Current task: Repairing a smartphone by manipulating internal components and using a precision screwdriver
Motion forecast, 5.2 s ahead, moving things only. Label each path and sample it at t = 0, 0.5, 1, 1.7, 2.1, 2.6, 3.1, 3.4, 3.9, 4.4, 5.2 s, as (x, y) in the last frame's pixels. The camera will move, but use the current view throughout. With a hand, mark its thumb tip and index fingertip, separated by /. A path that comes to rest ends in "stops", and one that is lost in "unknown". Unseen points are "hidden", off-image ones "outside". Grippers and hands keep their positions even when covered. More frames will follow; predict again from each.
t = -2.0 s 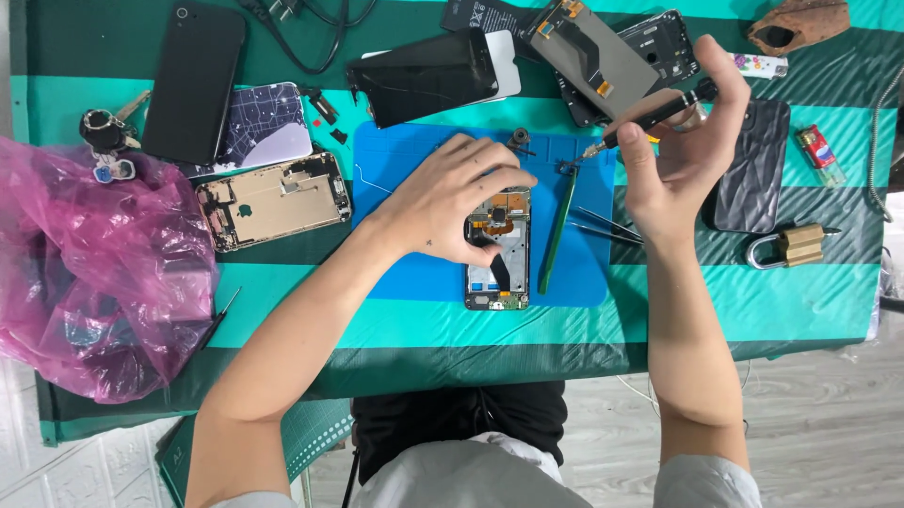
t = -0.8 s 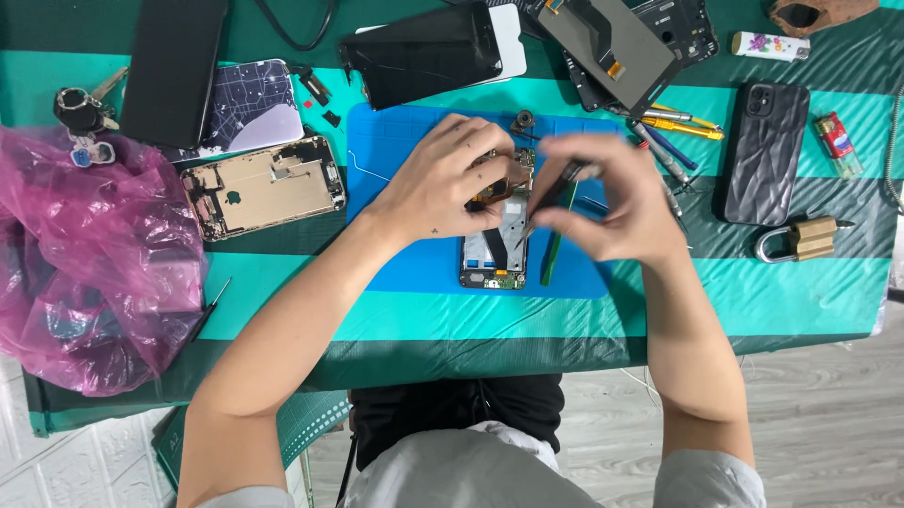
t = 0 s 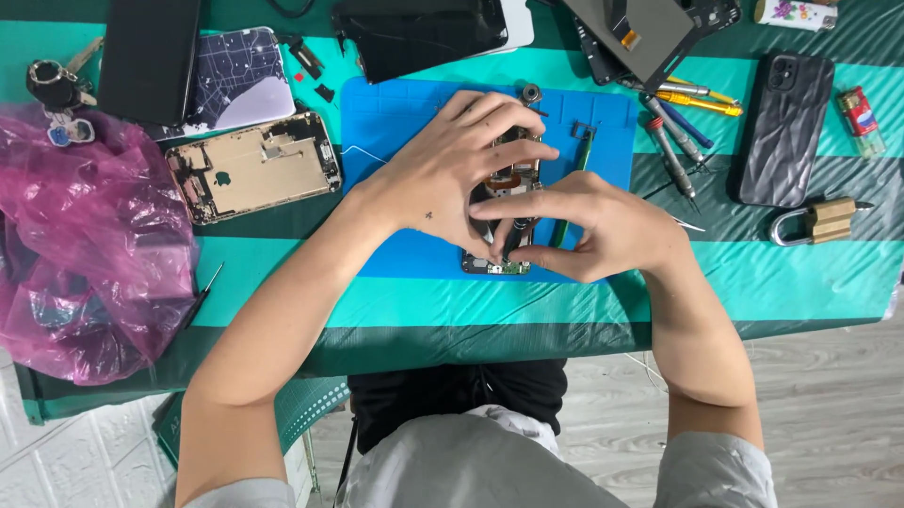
black precision screwdriver: (516, 234) (513, 240) (512, 240) (548, 191) (565, 202) (552, 209) (554, 208) (553, 208) (553, 207) (551, 219) (550, 257)
left hand: (515, 255)/(556, 158) (520, 260)/(556, 164) (520, 260)/(553, 164) (503, 292)/(545, 178) (502, 293)/(560, 167) (501, 293)/(553, 182) (502, 291)/(555, 181) (500, 292)/(556, 181) (501, 291)/(558, 182) (501, 292)/(548, 187) (506, 289)/(560, 187)
right hand: (511, 259)/(476, 215) (509, 264)/(475, 228) (507, 260)/(473, 228) (528, 226)/(522, 147) (534, 213)/(569, 153) (518, 219)/(546, 170) (519, 220)/(548, 169) (517, 220)/(547, 169) (518, 220)/(548, 169) (518, 228)/(549, 183) (525, 250)/(548, 234)

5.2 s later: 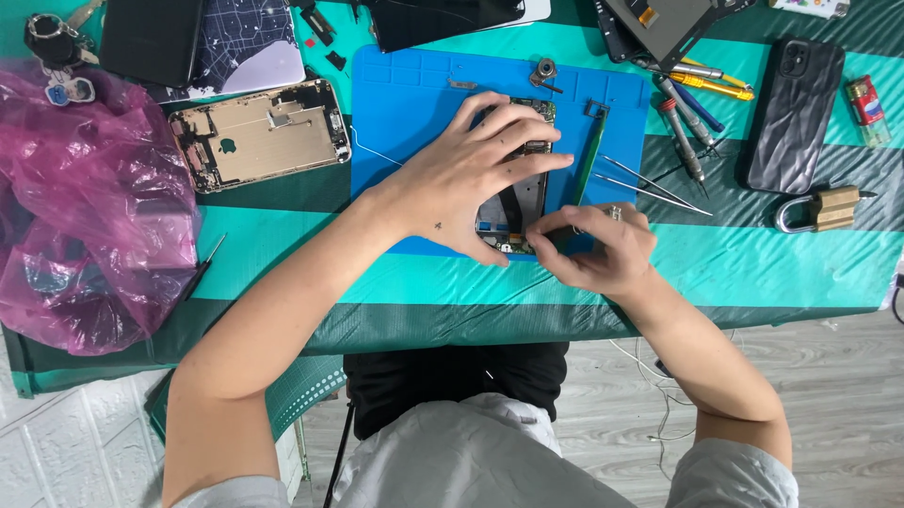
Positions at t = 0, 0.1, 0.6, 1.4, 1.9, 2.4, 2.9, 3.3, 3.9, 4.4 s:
black precision screwdriver: (561, 234) (561, 236) (550, 253) (555, 264) (552, 261) (552, 261) (555, 263) (555, 259) (550, 259) (547, 256)
right hand: (535, 228)/(561, 210) (532, 233)/(560, 216) (542, 251)/(536, 242) (540, 267)/(515, 271) (534, 269)/(516, 270) (542, 260)/(519, 267) (516, 267)/(523, 273) (513, 276)/(527, 265) (517, 268)/(527, 265) (546, 256)/(531, 265)

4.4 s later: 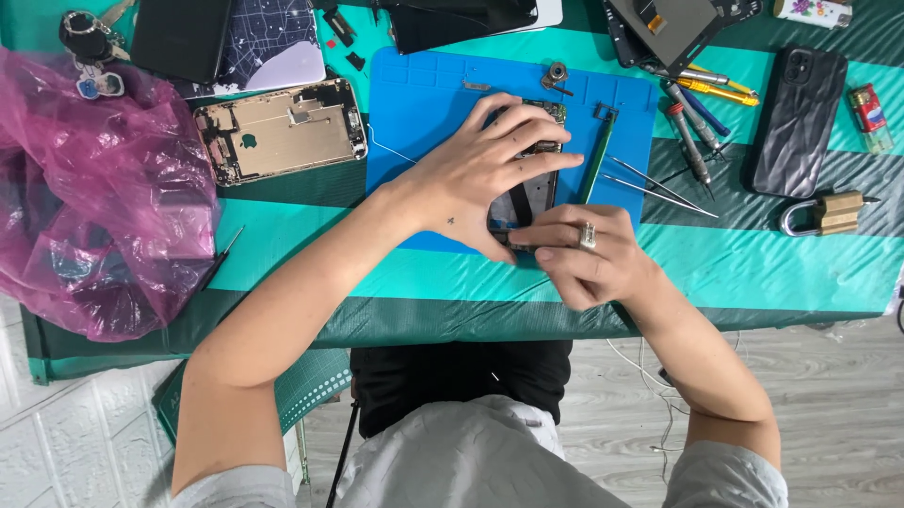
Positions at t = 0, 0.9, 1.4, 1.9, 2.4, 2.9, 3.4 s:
black precision screwdriver: (557, 250) (561, 254) (560, 251) (562, 254) (559, 256) (669, 176) (710, 83)
left hand: (528, 269)/(580, 162) (530, 277)/(582, 161) (534, 268)/(578, 166) (530, 274)/(579, 165) (528, 269)/(579, 165) (549, 223)/(560, 175) outside
right hand: (555, 250)/(541, 258) (524, 265)/(531, 261) (522, 265)/(538, 256) (528, 268)/(529, 261) (544, 262)/(537, 261) (648, 185)/(729, 127) (697, 58)/(713, 20)

